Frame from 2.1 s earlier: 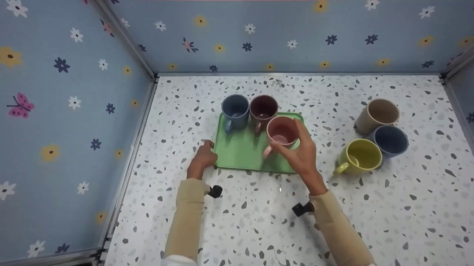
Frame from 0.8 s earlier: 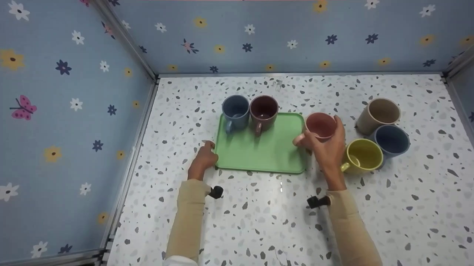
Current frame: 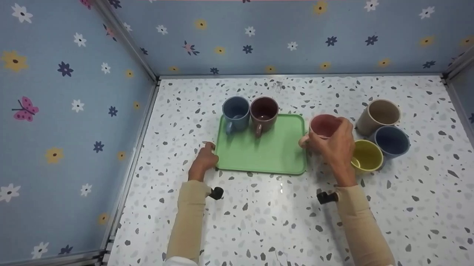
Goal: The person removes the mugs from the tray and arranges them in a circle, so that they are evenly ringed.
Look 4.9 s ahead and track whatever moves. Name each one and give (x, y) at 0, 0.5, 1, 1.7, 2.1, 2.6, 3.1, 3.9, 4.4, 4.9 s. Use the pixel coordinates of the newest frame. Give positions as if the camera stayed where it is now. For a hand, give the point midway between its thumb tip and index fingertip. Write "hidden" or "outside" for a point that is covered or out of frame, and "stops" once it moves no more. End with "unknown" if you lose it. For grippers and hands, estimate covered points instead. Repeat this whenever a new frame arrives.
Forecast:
pink mug: (324, 131) (326, 131) (331, 135) (333, 137) stops
right hand: (320, 122) (323, 124) (327, 127) (330, 129) (330, 130) (330, 130) (330, 131) (324, 117) (306, 108) (288, 106)

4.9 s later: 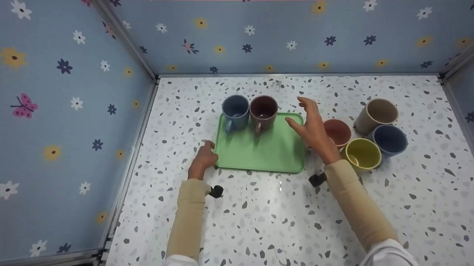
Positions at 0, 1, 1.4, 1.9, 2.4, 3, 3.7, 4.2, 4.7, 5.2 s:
maroon mug: (263, 112) (263, 112) (262, 111) (263, 112) (266, 112) (277, 106) (301, 99) (313, 101) (321, 106) (326, 108)
right hand: (287, 105) (263, 103) (257, 102) (258, 104) (261, 104) (272, 98) (296, 92) (307, 94) (316, 98) (322, 100)

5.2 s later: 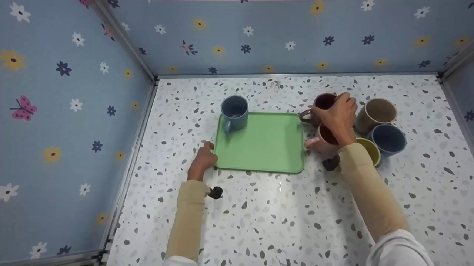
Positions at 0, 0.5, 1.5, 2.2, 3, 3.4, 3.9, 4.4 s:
right hand: (321, 100) (327, 100) (328, 100) (328, 101) (328, 95) (311, 91) (267, 90) (244, 98)

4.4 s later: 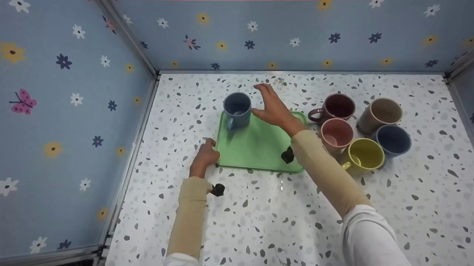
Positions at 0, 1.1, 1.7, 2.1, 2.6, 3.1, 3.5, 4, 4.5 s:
blue mug: (237, 109) (238, 110) (247, 108) (277, 85) (336, 71) (358, 84) (359, 90) (357, 93) (357, 94)
right hand: (247, 95) (231, 102) (238, 98) (270, 73) (333, 55) (361, 63) (359, 73) (350, 85) (351, 84)

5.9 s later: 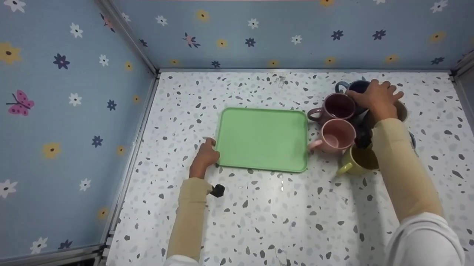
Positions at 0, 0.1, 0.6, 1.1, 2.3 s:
right hand: (355, 83) (353, 84) (343, 90) (325, 117) (321, 126)

